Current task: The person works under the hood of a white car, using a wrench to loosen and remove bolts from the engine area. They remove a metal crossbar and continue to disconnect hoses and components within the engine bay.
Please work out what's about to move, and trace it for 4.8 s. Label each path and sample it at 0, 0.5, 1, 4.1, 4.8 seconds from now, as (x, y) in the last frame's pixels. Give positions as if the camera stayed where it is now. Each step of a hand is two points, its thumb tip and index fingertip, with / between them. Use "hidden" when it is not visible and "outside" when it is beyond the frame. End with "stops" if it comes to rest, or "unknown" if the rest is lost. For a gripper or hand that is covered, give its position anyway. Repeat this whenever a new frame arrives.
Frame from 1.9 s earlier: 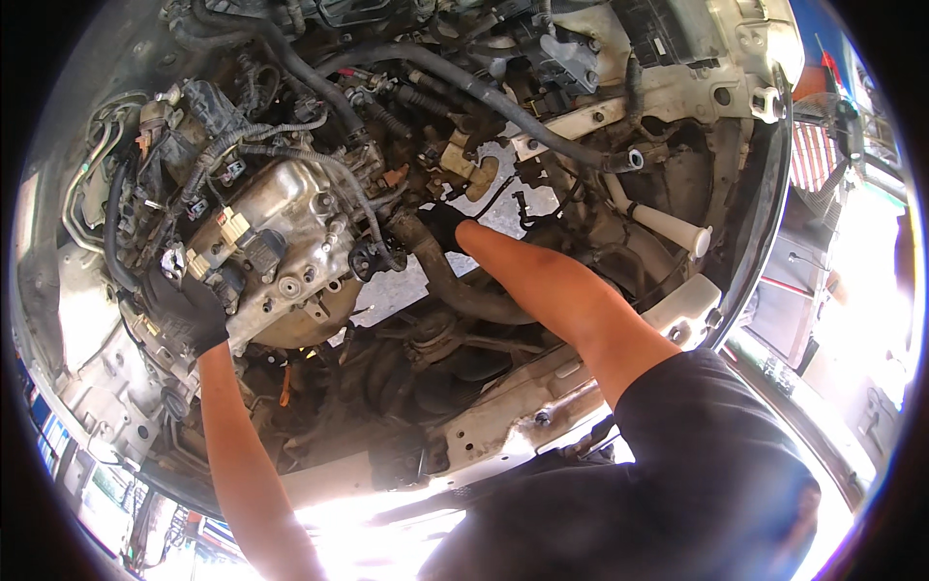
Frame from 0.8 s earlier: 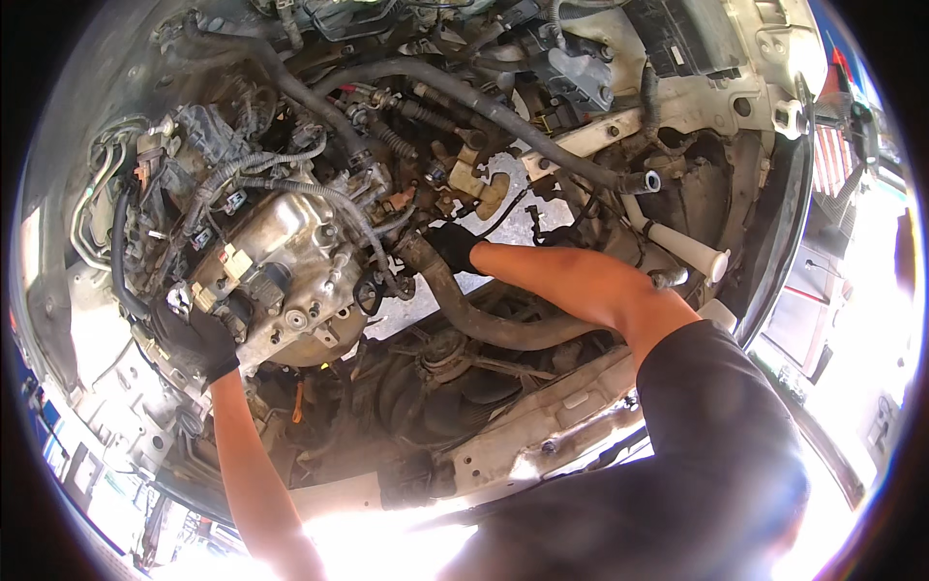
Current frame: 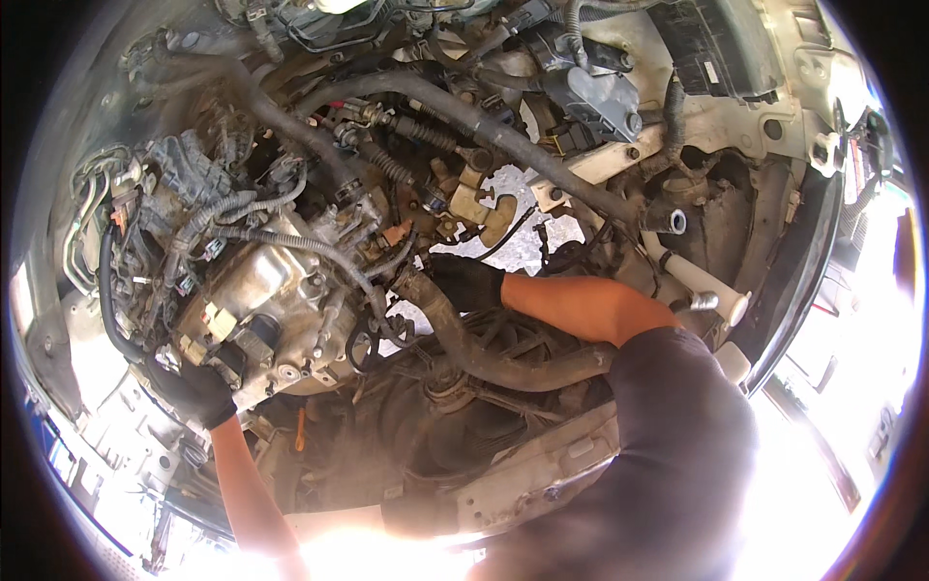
left hand: (172, 355)/(153, 332) (167, 356)/(153, 344) (162, 347)/(155, 348) (178, 342)/(148, 326) (180, 335)/(157, 316)
right hand: (434, 263)/(415, 273) (426, 301)/(416, 290) (428, 270)/(417, 272) (447, 261)/(435, 271) (451, 264)/(448, 273)

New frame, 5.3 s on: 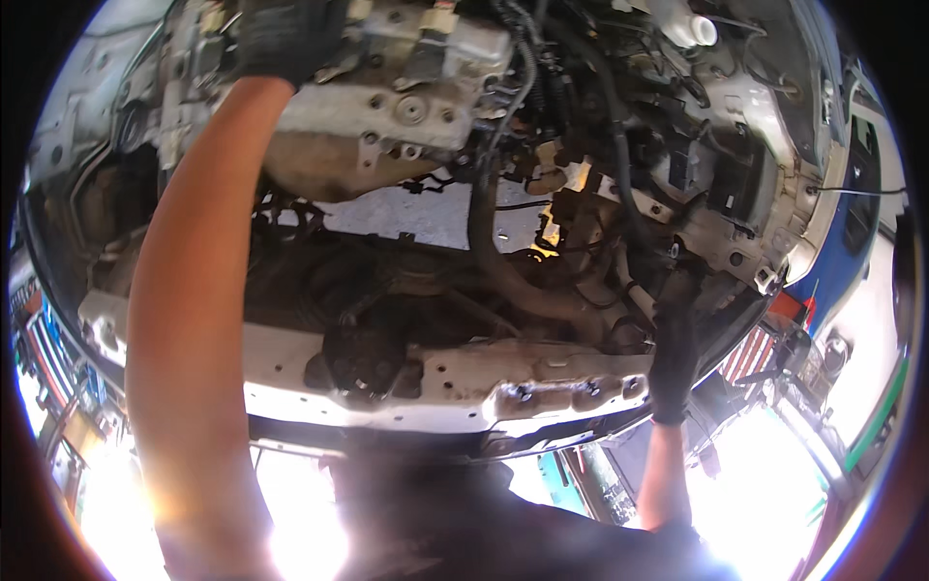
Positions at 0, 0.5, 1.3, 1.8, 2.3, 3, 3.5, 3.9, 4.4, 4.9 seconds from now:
silver metal pliers: hidden hidden (196, 290) (164, 300) (162, 296) (162, 297) (162, 304) (163, 306) (165, 305) (178, 331)
left hand: (329, 1)/outside outside (169, 275)/(173, 263) (143, 311)/(140, 291) (145, 307)/(141, 286) (145, 304)/(143, 297) (144, 309)/(141, 305) (148, 313)/(141, 303) (147, 310)/(144, 299) (159, 328)/(156, 319)
right hand: (659, 321)/(658, 300) (540, 381)/(542, 361) (546, 370)/(554, 352) (539, 368)/(549, 350) (543, 363)/(548, 346) (545, 366)/(549, 350) (542, 375)/(544, 360) (544, 373)/(548, 356) stops

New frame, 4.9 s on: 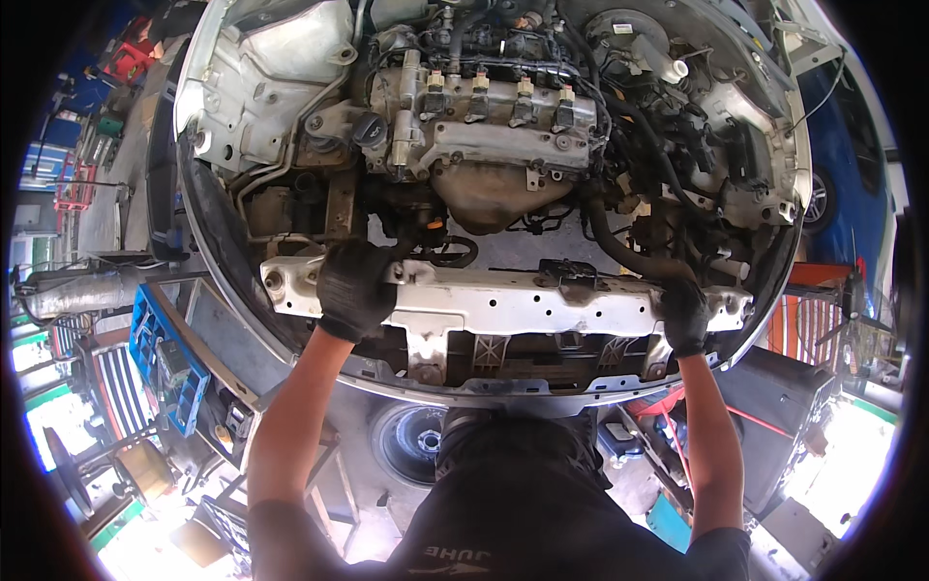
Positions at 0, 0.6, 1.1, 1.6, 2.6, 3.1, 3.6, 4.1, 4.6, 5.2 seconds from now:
silver metal pliers: (408, 272) (417, 293) (414, 276) (408, 271) (389, 413) (295, 437) hidden hidden hidden hidden
left hand: (385, 271)/(388, 260) (394, 287)/(398, 274) (388, 278)/(395, 264) (384, 272)/(387, 255) (395, 416)/(395, 413) (271, 432)/(277, 435) (192, 358)/(195, 354) (195, 362)/(189, 362) (199, 191)/(200, 170) (433, 43)/(437, 44)
right hand: (669, 294)/(668, 285) (668, 296)/(667, 287) (669, 292)/(668, 287) (669, 294)/(667, 287) (664, 260)/(665, 236) (658, 270)/(658, 253) (630, 293)/(649, 278) (620, 299)/(637, 281) (536, 264)/(541, 253) (541, 268)/(546, 253)

